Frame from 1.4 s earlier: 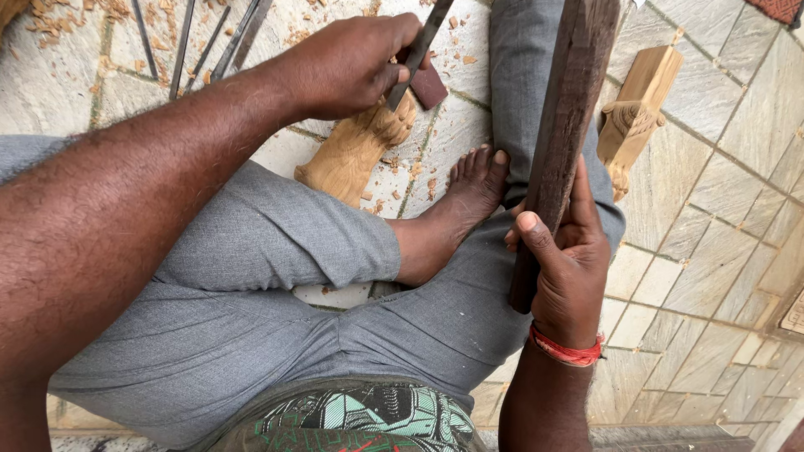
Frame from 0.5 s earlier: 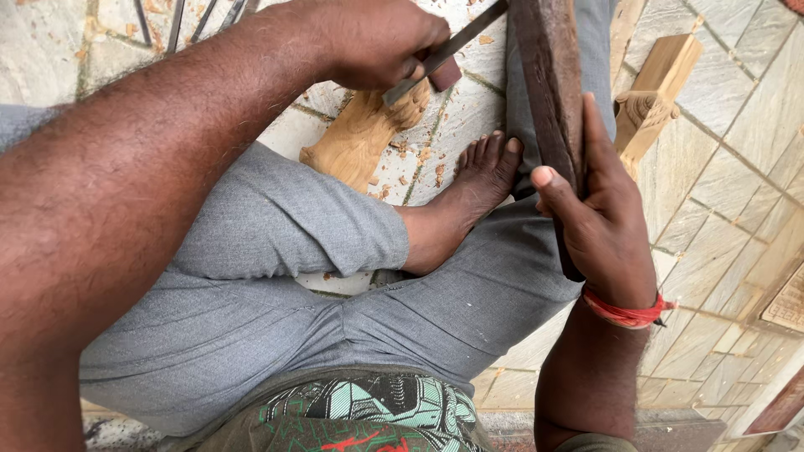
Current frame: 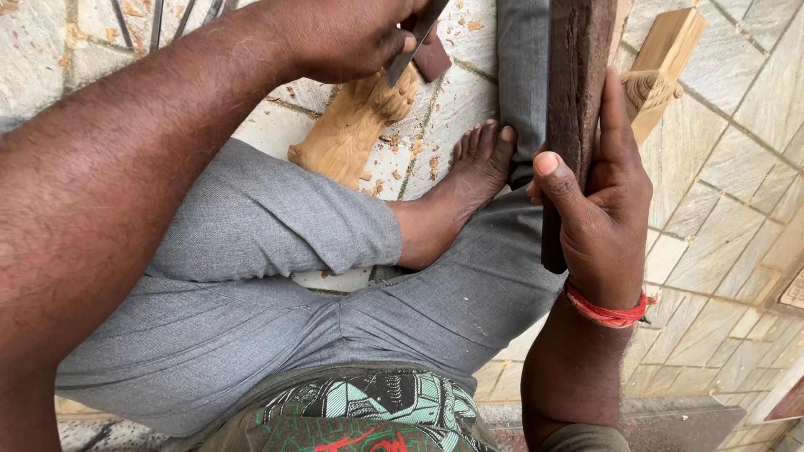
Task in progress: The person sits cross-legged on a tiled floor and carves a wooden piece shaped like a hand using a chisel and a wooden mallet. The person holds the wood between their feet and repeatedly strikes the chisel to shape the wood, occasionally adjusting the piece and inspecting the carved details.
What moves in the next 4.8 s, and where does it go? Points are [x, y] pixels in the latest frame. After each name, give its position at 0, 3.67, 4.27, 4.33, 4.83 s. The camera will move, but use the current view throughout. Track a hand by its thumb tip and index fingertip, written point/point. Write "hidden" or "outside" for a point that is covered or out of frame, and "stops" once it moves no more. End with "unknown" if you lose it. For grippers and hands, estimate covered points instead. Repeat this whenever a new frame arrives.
dark wooden mallet stick: [577, 113] [550, 124] [553, 91] [550, 89] [542, 87]
wide flat steel chisel: [416, 40] [360, 25] outside stops
left hand: [415, 46]/[414, 33] [300, 2]/outside outside outside [212, 10]/outside
right hand: [541, 155]/[607, 79] [530, 135]/[562, 62] [524, 131]/[552, 67] [523, 132]/[552, 67] [514, 132]/[551, 73]

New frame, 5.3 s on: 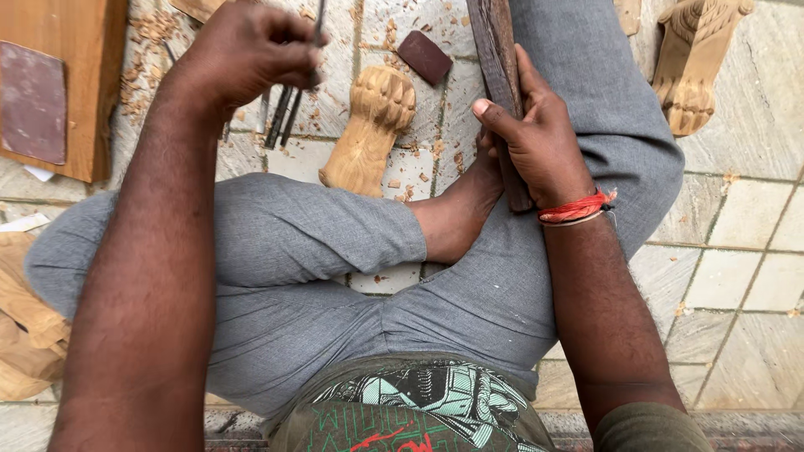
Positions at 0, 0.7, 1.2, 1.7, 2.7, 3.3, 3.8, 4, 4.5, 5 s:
dark wooden mallet stick: [499, 75] [510, 84] [510, 82] [477, 79] [480, 86] [507, 82] [543, 108] [540, 100] [541, 110] [525, 78]
narrow dark steel gouge: [317, 38] [380, 86] [380, 88] [376, 76] [367, 69] [375, 84] [382, 93] [384, 97] [385, 96] [381, 90]
left hand: [310, 59]/[312, 45] [382, 65]/[369, 63] [374, 69]/[363, 70] [372, 85]/[366, 79] [361, 75]/[357, 71] unknown
right hand: [476, 108]/[512, 44] [480, 80]/[488, 67] [481, 76]/[488, 69] [468, 120]/[492, 54] [473, 147]/[519, 57] [481, 87]/[491, 73] [507, 69]/[508, 80] [502, 73]/[510, 83] [501, 75]/[503, 80] [498, 83]/[520, 85]

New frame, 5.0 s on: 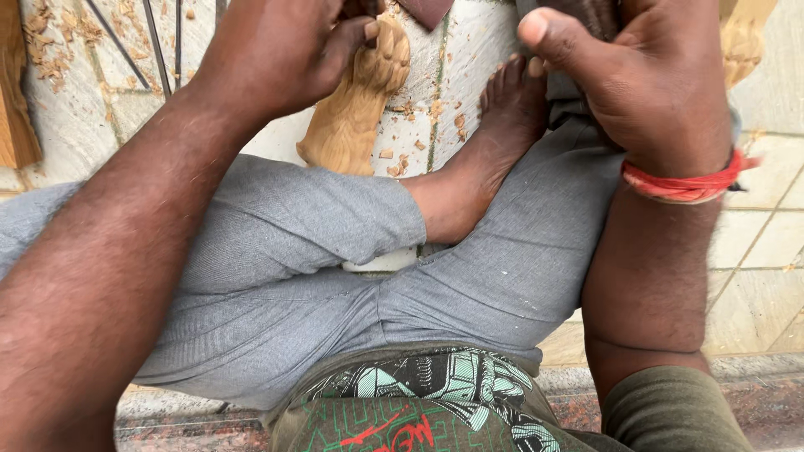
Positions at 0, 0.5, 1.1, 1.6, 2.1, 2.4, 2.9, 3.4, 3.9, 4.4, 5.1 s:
dark wooden mallet stick: [580, 19] [581, 31] [498, 45] [368, 93] [381, 85] [387, 39] [393, 43] [417, 28] [520, 43] [488, 45] [499, 35]
narrow dark steel gouge: [371, 23] [328, 91] [329, 105] hidden hidden hidden hidden hidden [375, 19] [364, 13] [349, 4]
left hand: [365, 22]/[360, 16] [345, 67]/[332, 61] [343, 65]/[329, 71] [350, 61]/[318, 57] [345, 66]/[313, 54] [333, 47]/[319, 32] [320, 46]/[317, 38] [341, 35]/[333, 31] [365, 40]/[355, 16] [367, 37]/[353, 25] [354, 21]/[333, 16]
right hand: [541, 25]/[571, 28] [544, 67]/outside [522, 94]/[570, 27] [491, 113]/[492, 40] [501, 110]/[503, 34] [519, 91]/[557, 43] [519, 96]/[560, 39] [513, 87]/[553, 37] [527, 95]/[565, 45] [494, 110]/[542, 21] [510, 85]/[558, 41]

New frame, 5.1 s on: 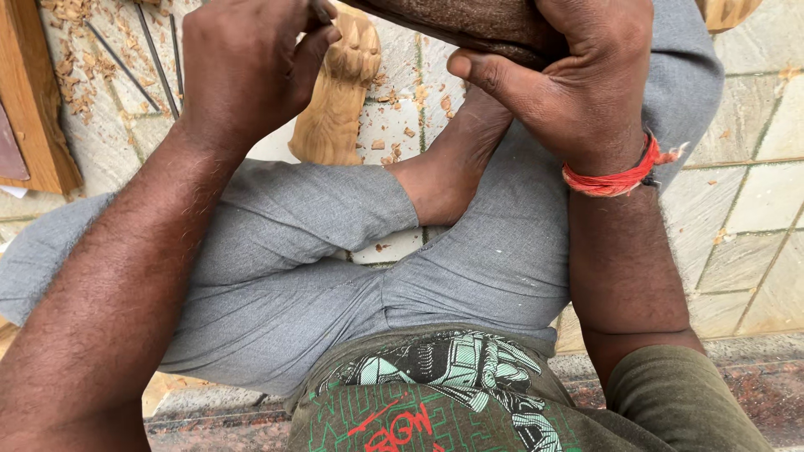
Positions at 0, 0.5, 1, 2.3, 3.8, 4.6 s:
dark wooden mallet stick: [452, 19] [376, 25] [528, 7] outside outside outside
carved wooden paw-shaped leg: [335, 90] [335, 90] [335, 90] [245, 17] [289, 20] [338, 87]
left hand: [329, 27]/[308, 24] [329, 30]/[323, 41] outside [300, 34]/outside [328, 6]/outside [314, 70]/[310, 64]
right hand: [471, 65]/[508, 16] [455, 91]/[476, 0] [503, 39]/outside outside outside outside

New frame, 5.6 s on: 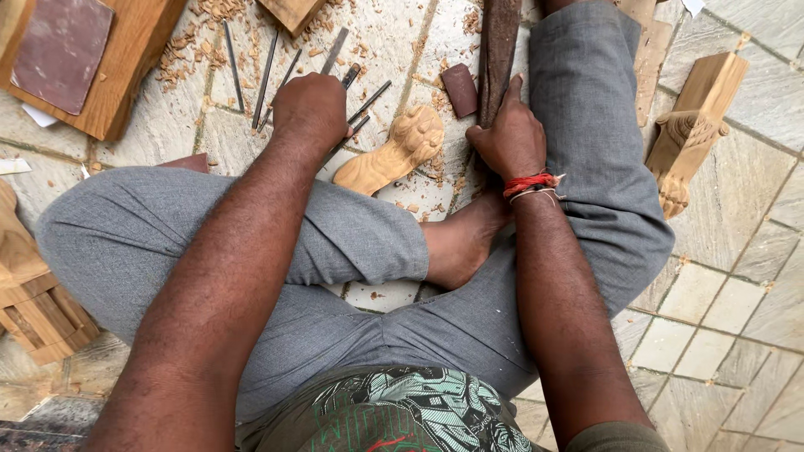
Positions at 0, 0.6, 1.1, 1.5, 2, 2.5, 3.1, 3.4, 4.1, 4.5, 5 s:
dark wooden mallet stick: [499, 50] [502, 52] [503, 50] [501, 51] [503, 49] [504, 47] [505, 57] [496, 78] [350, 86] [356, 92] [366, 99]
shiny flat steel chisel: [348, 79] [348, 79] [348, 79] [348, 79] [348, 79] [348, 79] [364, 77] [369, 94] [359, 120] stops
left hand: [347, 132]/[323, 111] [306, 72]/[304, 78] [323, 93]/[299, 87] [335, 122]/[309, 110] [332, 114]/[300, 101] [331, 113]/[297, 101] [374, 105]/[362, 93] [399, 107]/[394, 92] [393, 121]/[378, 116] [397, 124]/[378, 119] [396, 128]/[378, 114]
right hand: [475, 133]/[526, 75] [468, 130]/[520, 77] [472, 127]/[525, 80] [471, 129]/[521, 83] [472, 128]/[526, 82] [474, 128]/[527, 83] [486, 115]/[523, 71] [481, 129]/[513, 86] [416, 129]/[389, 59] [423, 142]/[404, 71] [429, 154]/[406, 76]

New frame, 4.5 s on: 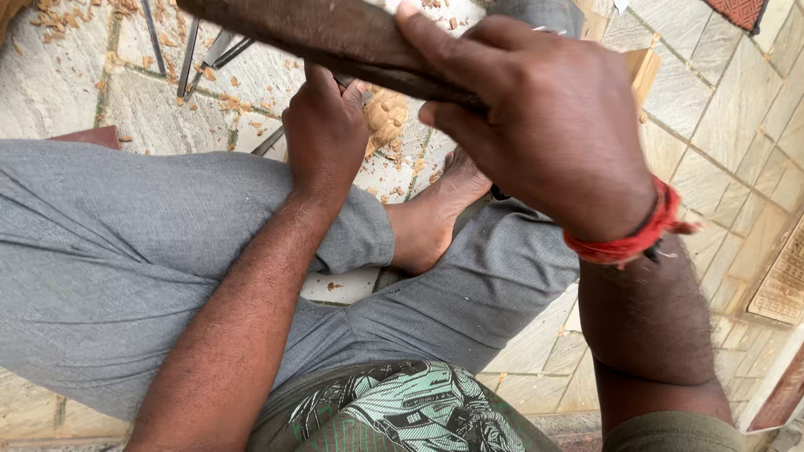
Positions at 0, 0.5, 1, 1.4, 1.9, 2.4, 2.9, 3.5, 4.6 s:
dark wooden mallet stick: [358, 44] [371, 55] [439, 50] [386, 59] [306, 70] [425, 60] [540, 74] [530, 76] outside
shiny flat steel chisel: [344, 80] [351, 85] [307, 70] [323, 93] [313, 75] [303, 57] [388, 63] [396, 67] [346, 122]
left hand: [358, 83]/[334, 76] [358, 90]/[336, 70] [327, 76]/[313, 67] [341, 86]/[329, 88] [351, 103]/[338, 104] [316, 63]/[290, 42] [365, 69]/[355, 50] [370, 84]/[365, 56] [327, 142]/[281, 129]
right hand: [430, 114]/[419, 19] [435, 129]/[425, 26] [470, 131]/[500, 30] [443, 138]/[472, 30] [402, 123]/[380, 43] [478, 131]/[498, 42] [525, 109]/[558, 42] [516, 112]/[542, 58] [459, 83]/[502, 47]

